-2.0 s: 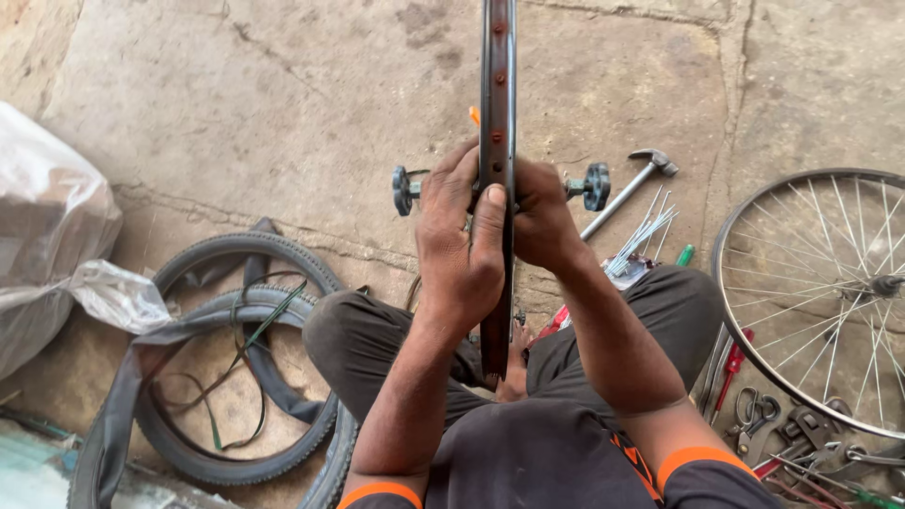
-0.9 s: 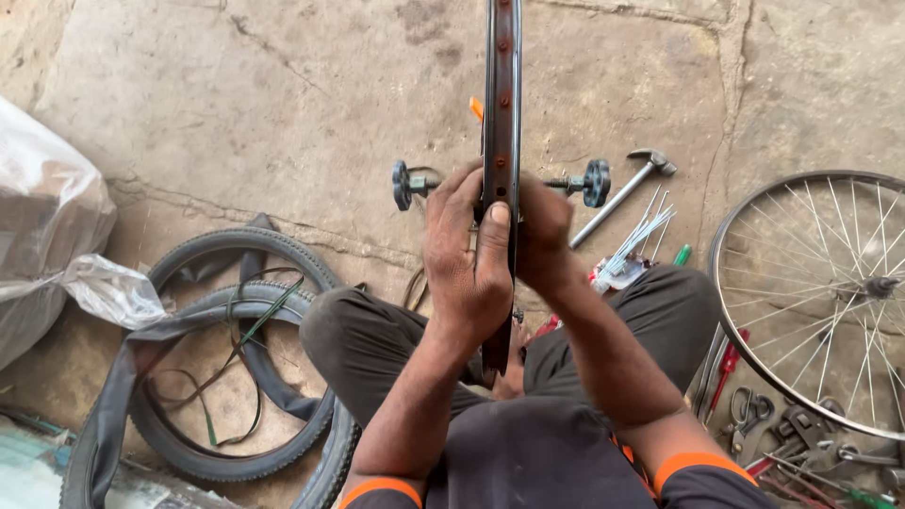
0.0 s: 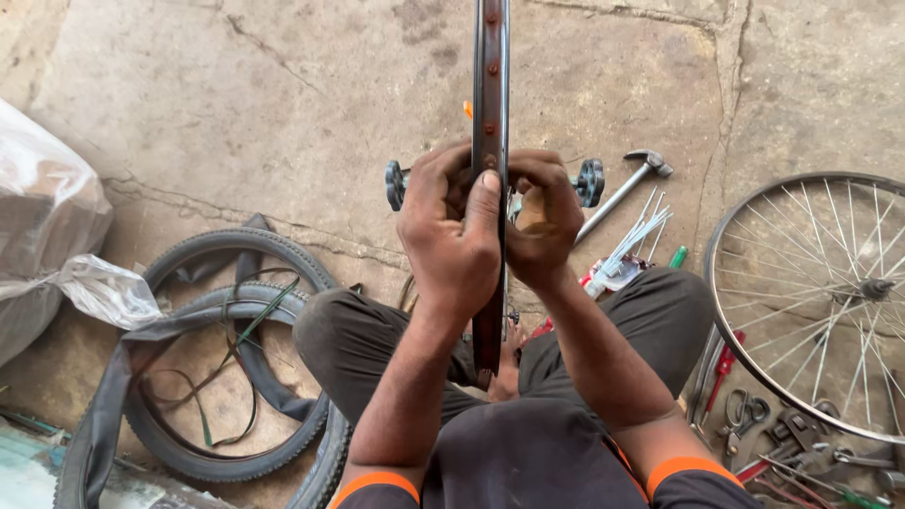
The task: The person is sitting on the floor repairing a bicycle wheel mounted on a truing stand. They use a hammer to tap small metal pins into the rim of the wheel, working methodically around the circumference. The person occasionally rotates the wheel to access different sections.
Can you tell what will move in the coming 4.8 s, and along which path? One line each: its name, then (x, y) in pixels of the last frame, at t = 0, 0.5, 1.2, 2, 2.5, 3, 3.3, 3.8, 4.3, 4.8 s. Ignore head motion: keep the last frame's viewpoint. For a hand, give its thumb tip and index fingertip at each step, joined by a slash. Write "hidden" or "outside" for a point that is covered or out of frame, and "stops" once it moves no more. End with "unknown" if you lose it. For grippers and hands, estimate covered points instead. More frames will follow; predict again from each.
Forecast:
bicycle wheel with rusty rim and orange reflector: (489, 164) (494, 169) (492, 175) (507, 173) (497, 180) (498, 179) (496, 178) (496, 184) (500, 183) (502, 174)
small round metal spoke wrench: hidden hidden hidden hidden (518, 215) (527, 224) (533, 229) (541, 237) (522, 185) hidden
left hand: (488, 178)/(479, 151) (453, 181)/(460, 159) (487, 198)/(473, 154) (504, 200)/(489, 153) (494, 209)/(480, 162) (495, 212)/(479, 166) (481, 201)/(476, 164) (506, 202)/(479, 153) (496, 211)/(483, 166) (502, 193)/(487, 144)
right hand: (481, 194)/(502, 171) (476, 185)/(504, 176) (492, 216)/(485, 180) (489, 186)/(523, 193) (536, 228)/(492, 203) (491, 203)/(506, 199) (472, 202)/(472, 184) (558, 242)/(549, 228) (501, 179)/(505, 167) (530, 206)/(510, 187)

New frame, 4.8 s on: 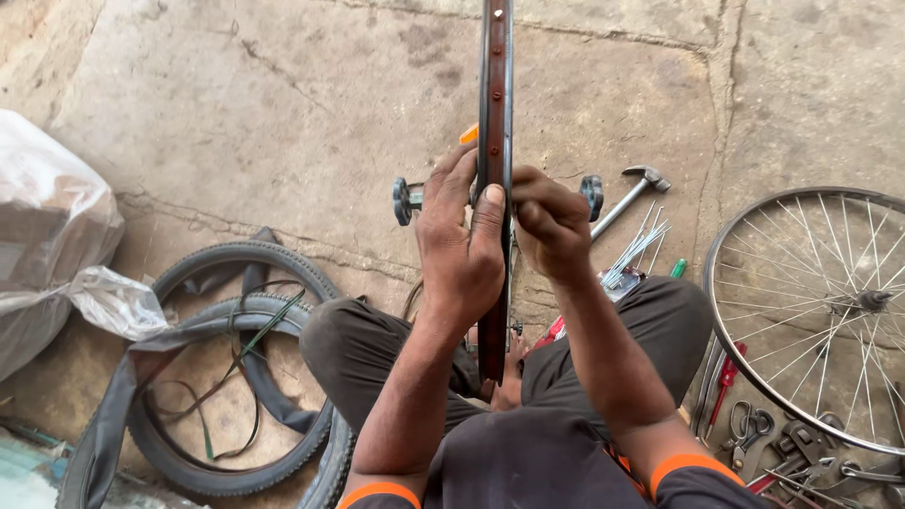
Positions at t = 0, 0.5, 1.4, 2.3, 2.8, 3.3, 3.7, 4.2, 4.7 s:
right hand: (522, 209)/(503, 192) (514, 237)/(511, 208) (513, 217)/(510, 193) (498, 219)/(508, 189) (496, 226)/(503, 205) (496, 232)/(501, 212) (505, 231)/(507, 204) stops

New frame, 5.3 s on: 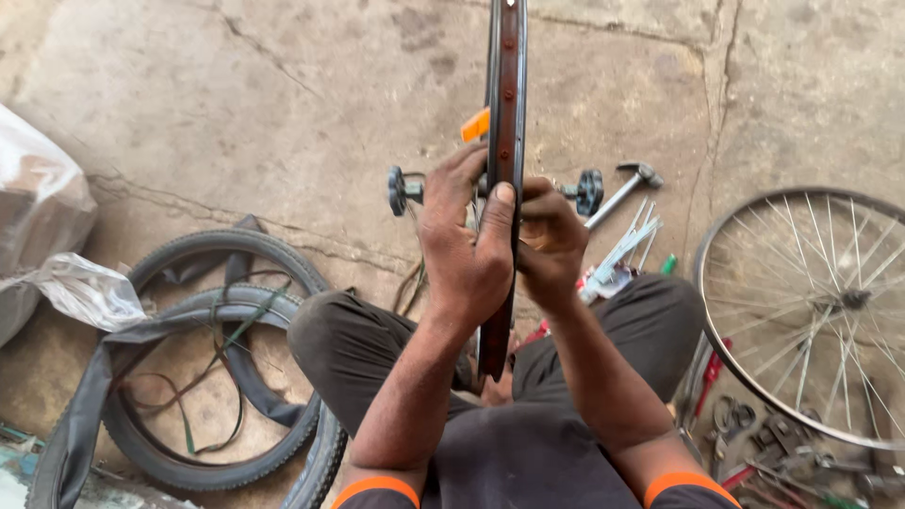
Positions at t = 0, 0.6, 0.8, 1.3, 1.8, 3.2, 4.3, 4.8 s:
left hand: (500, 192)/(492, 154) (502, 200)/(493, 153) (501, 200)/(491, 156) (500, 200)/(491, 158) (478, 191)/(483, 156) (473, 187)/(482, 155) (509, 199)/(497, 152) (504, 173)/(486, 120)
right hand: (502, 230)/(509, 202) (512, 220)/(503, 197) (506, 220)/(511, 208) (485, 201)/(490, 198) (484, 186)/(516, 192) (488, 191)/(505, 175) (514, 187)/(517, 172) (529, 200)/(525, 182)

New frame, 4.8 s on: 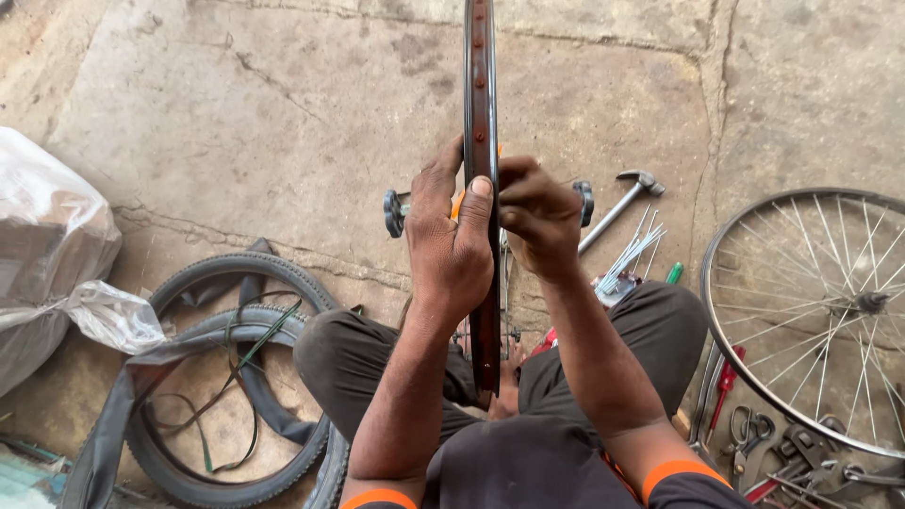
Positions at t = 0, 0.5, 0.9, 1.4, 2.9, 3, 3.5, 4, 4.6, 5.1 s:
right hand: (507, 207)/(503, 189) (488, 195)/(492, 171) (493, 200)/(495, 181) (468, 182)/(467, 170) (486, 182)/(485, 169) (488, 197)/(489, 189) (503, 210)/(502, 186) (496, 219)/(501, 195) (486, 206)/(500, 185) (495, 216)/(500, 192)

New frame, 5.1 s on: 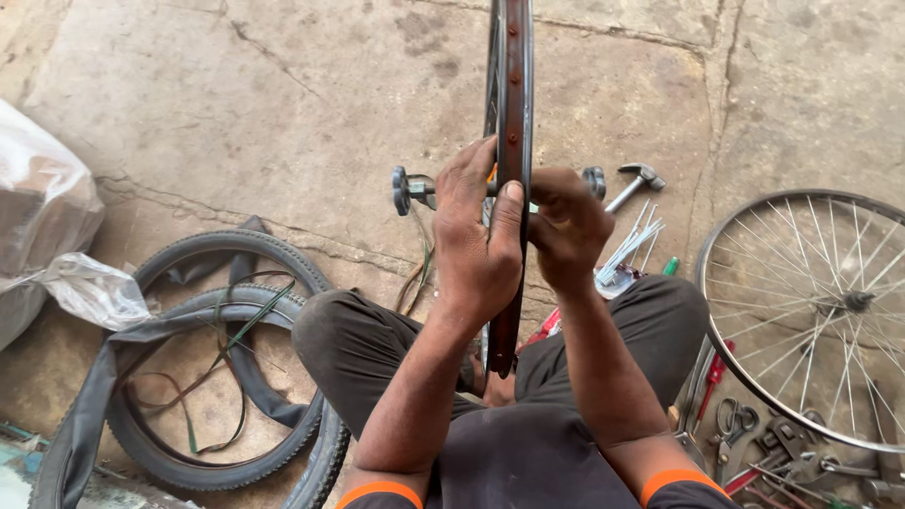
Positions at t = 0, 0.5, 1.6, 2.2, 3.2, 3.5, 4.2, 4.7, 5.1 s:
bicycle wheel with rusty rim and orange reflector: (512, 173) (511, 173) (501, 163) (505, 180) (500, 171) (498, 174) (499, 174) (506, 179) (507, 192)
left hand: (511, 187)/(492, 135) (508, 187)/(493, 138) (495, 181)/(486, 142) (468, 178)/(476, 145) (495, 206)/(489, 162) (496, 211)/(486, 167) (497, 217)/(484, 176) (503, 223)/(488, 183) (507, 226)/(482, 180)
right hand: (518, 210)/(523, 185) (525, 220)/(521, 190) (514, 214)/(509, 187) (512, 220)/(492, 183) (499, 229)/(497, 197) (475, 208)/(493, 198) (501, 243)/(485, 206) (518, 212)/(496, 198) (552, 251)/(544, 240)

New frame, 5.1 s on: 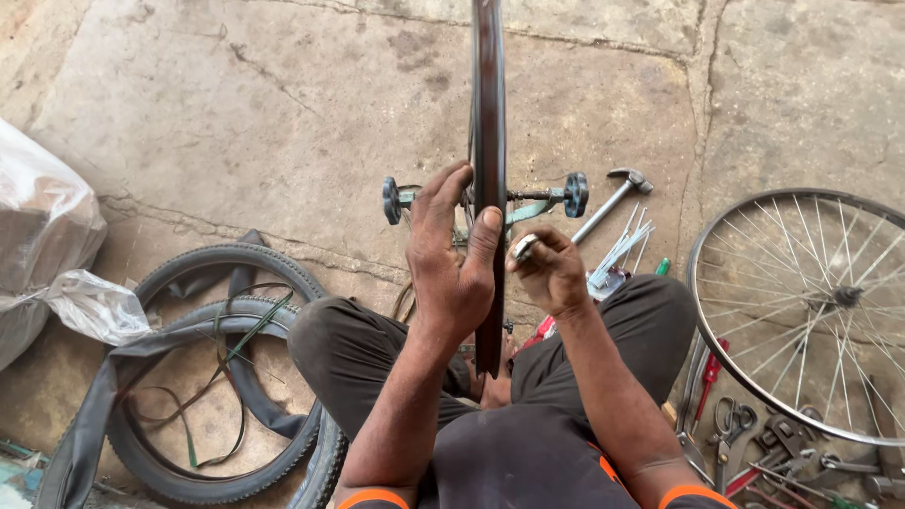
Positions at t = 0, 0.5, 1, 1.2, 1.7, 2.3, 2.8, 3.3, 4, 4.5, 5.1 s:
small round metal spoke wrench: (525, 247) (533, 97) (509, 108) (510, 125) hidden hidden hidden hidden hidden hidden hidden
left hand: (490, 213)/(466, 171) (452, 203)/(477, 183) (497, 203)/(496, 205) (495, 218)/(477, 185) (508, 212)/(471, 157) (485, 202)/(477, 162) (489, 200)/(480, 161) (487, 197)/(478, 160) (485, 196)/(476, 156) (484, 191)/(483, 157) (449, 179)/(452, 147)
right hand: (540, 244)/(532, 232) (527, 114)/(533, 101) (500, 115)/(503, 104) (509, 134)/(505, 115) (505, 236)/(499, 223) (493, 238)/(492, 219) (490, 239)/(485, 207) (475, 225)/(473, 210) (472, 224)/(466, 208) (487, 229)/(493, 211) (472, 214)/(457, 198)

